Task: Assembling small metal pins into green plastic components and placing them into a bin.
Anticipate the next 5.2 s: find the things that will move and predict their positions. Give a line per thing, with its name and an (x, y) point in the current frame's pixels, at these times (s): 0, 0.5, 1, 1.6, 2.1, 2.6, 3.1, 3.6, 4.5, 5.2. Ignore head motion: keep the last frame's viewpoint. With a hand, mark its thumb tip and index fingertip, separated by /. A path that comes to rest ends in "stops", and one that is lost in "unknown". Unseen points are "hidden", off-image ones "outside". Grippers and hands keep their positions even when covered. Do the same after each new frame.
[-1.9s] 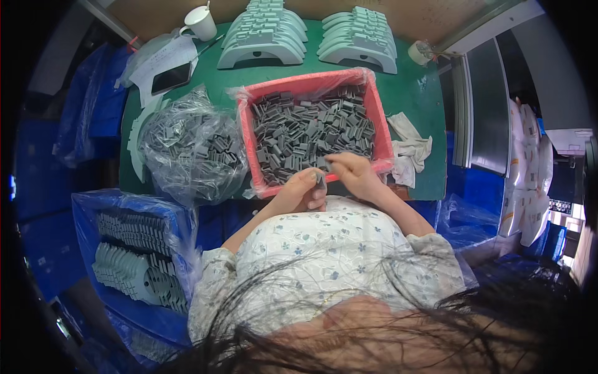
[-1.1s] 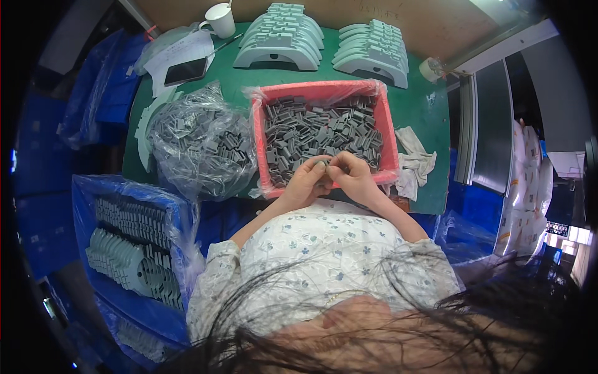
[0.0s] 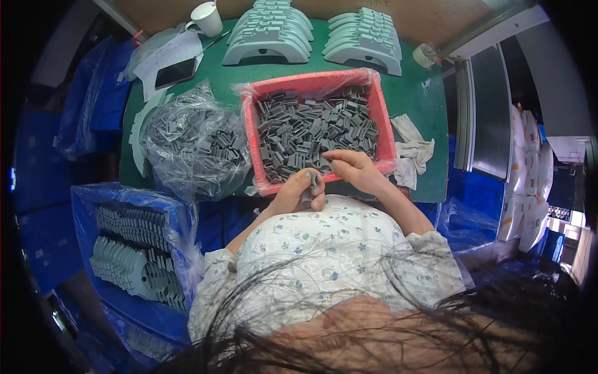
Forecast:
small grey plastic clip: (313, 179) (314, 177) (318, 180) (314, 180) (315, 182) (314, 182) (316, 183) (315, 187) (316, 199) (319, 186)
left hand: (306, 171)/(318, 181) (306, 171)/(322, 179) (311, 179)/(324, 185) (308, 174)/(320, 182) (311, 174)/(323, 181) (308, 176)/(324, 182) (308, 175)/(319, 184) (309, 178)/(324, 185) (314, 193)/(321, 202) (313, 178)/(322, 186)
right hand: (334, 165)/(324, 158) (332, 182)/(319, 171) (329, 181)/(316, 170) (331, 177)/(321, 170) (332, 185)/(320, 176) (327, 185)/(313, 176) (329, 181)/(317, 177) (329, 189)/(316, 179) (342, 167)/(334, 160) (324, 182)/(318, 179)

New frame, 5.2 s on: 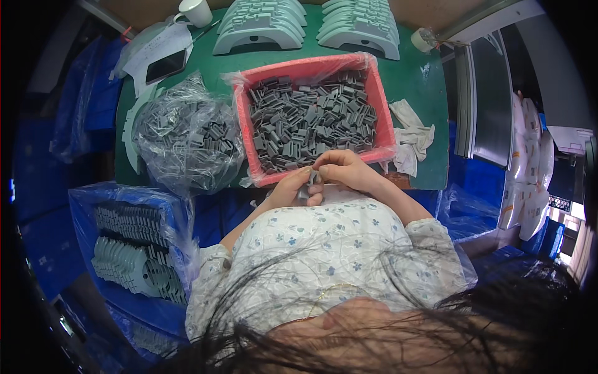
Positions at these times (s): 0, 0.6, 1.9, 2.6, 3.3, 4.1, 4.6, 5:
small grey plastic clip: (315, 176) (315, 177) (316, 175) (292, 182) hidden hidden hidden hidden
left hand: (309, 167)/(319, 176) (311, 167)/(317, 180) (311, 167)/(322, 176) (285, 168)/(291, 170) (304, 150)/(310, 138) (310, 160)/(311, 144) (305, 156)/(318, 141) (306, 158)/(318, 145)
right hand: (321, 171)/(314, 169) (331, 175)/(318, 167) (327, 171)/(315, 167) (282, 128)/(280, 118) (315, 150)/(318, 146) (312, 150)/(315, 144) (315, 154)/(315, 145) (321, 155)/(314, 146)

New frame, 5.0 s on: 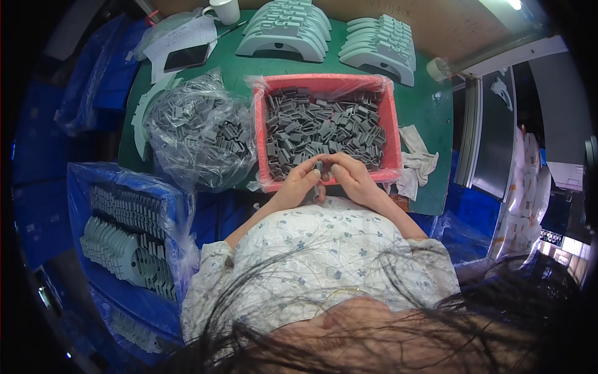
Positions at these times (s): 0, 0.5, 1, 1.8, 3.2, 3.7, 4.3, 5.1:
thin dark trimming knife: hidden hidden hidden hidden hidden hidden (355, 167) (344, 164)
left hand: (318, 170)/(330, 159) (323, 179)/(324, 167) (324, 183)/(323, 171) (323, 184)/(322, 171) (207, 126)/(202, 114) (203, 99)/(197, 93) (283, 121)/(284, 115) (326, 161)/(323, 150)
right hand: (332, 169)/(326, 159) (334, 179)/(322, 165) (328, 177)/(320, 171) (328, 179)/(320, 172) (333, 161)/(325, 158) (337, 164)/(330, 161) (359, 145)/(351, 143) (332, 153)/(328, 152)

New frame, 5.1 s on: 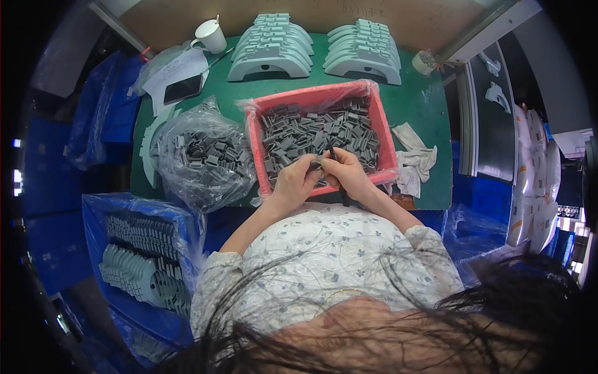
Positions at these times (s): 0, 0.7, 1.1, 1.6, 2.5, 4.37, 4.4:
small grey plastic clip: (315, 165) (321, 169) (319, 169) (321, 176) (319, 180) hidden hidden
left hand: (319, 170)/(316, 160) (316, 172)/(321, 164) (321, 177)/(321, 157) (322, 180)/(327, 168) (324, 186)/(326, 170) (325, 166)/(326, 153) (325, 167)/(326, 154)
right hand: (324, 161)/(320, 161) (329, 172)/(324, 172) (321, 172)/(320, 170) (334, 178)/(324, 170) (328, 177)/(320, 171) (326, 167)/(326, 168) (326, 166)/(326, 168)

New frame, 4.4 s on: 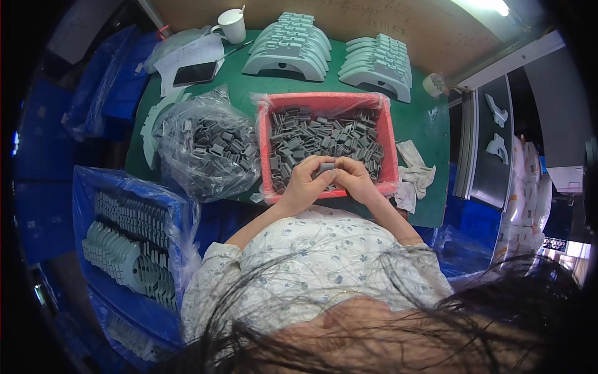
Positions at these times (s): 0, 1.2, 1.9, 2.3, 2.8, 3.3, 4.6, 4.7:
small grey plastic clip: (327, 166) (342, 186) (366, 197) (372, 203) (363, 198) (354, 188) hidden hidden
left hand: (333, 172)/(334, 159) (342, 187)/(349, 180) (373, 204)/(373, 189) (380, 210)/(378, 194) (370, 205)/(371, 190) (364, 196)/(361, 175) (231, 131)/(223, 123) (270, 132)/(265, 121)
right hand: (333, 171)/(332, 173) (355, 188)/(348, 180) (378, 199)/(371, 193) (386, 205)/(378, 199) (376, 201)/(369, 195) (365, 189)/(359, 182) (460, 164)/(461, 166) (478, 168)/(483, 172)

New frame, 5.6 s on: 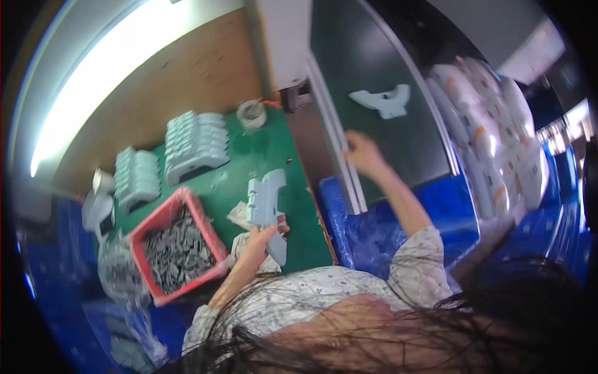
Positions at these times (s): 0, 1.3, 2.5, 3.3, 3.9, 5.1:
thin dark trimming knife: hidden hidden (217, 256) (182, 282) (203, 276) (274, 244)
curved pale green plastic component: (266, 208) (172, 253) (182, 263) (161, 259) (118, 258) (144, 194)
curved pale green plastic component: (386, 102) (233, 229) (255, 222) stops
left hand: (273, 224)/(275, 211) (181, 277)/(181, 255) (174, 285)/(178, 270) (153, 270)/(141, 248) (121, 265)/(128, 258) (136, 205)/(119, 189)
right hand: (342, 156)/(345, 143) (226, 245)/(222, 234) (200, 248)/(200, 241) (174, 278)/(172, 272) (191, 266)/(190, 262) (263, 245)/(272, 240)

